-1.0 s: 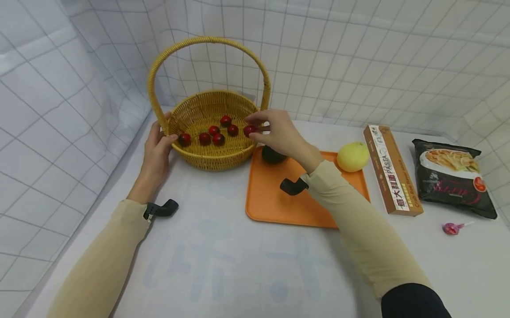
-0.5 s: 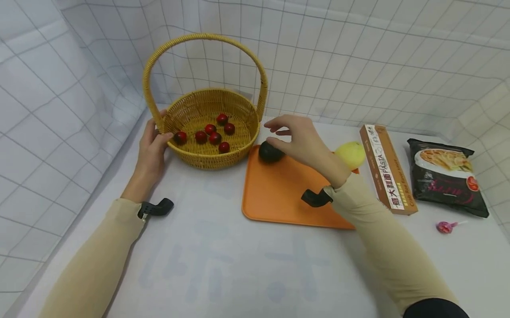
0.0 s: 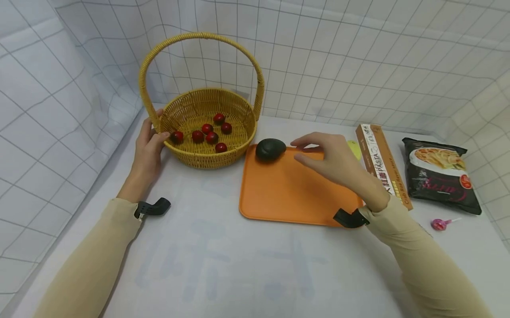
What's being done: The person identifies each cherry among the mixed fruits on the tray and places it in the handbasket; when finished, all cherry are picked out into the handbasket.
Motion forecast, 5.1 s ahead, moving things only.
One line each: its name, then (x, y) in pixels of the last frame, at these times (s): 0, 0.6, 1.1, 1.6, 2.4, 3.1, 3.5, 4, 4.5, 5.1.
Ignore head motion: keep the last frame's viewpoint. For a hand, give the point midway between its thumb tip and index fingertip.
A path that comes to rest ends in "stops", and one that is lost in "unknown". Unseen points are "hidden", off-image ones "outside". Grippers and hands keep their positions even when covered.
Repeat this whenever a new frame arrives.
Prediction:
red cherry: hidden (358, 218) (358, 218) (358, 218) (354, 218) (343, 211) (322, 193) (281, 151) (244, 120) (234, 138)
right hand: (285, 152) (320, 176) (330, 194) (340, 205) (341, 217) (331, 211) (312, 196) (268, 153) (233, 121) (236, 119)

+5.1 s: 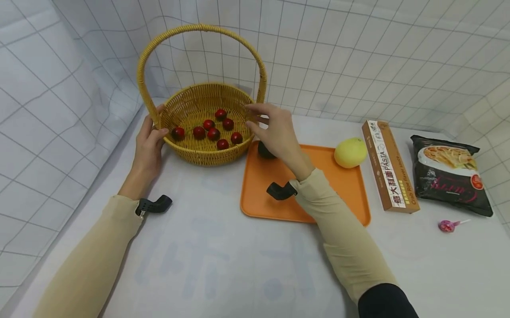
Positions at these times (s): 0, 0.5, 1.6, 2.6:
right hand: (238, 116) (242, 110) (244, 115) (294, 144)

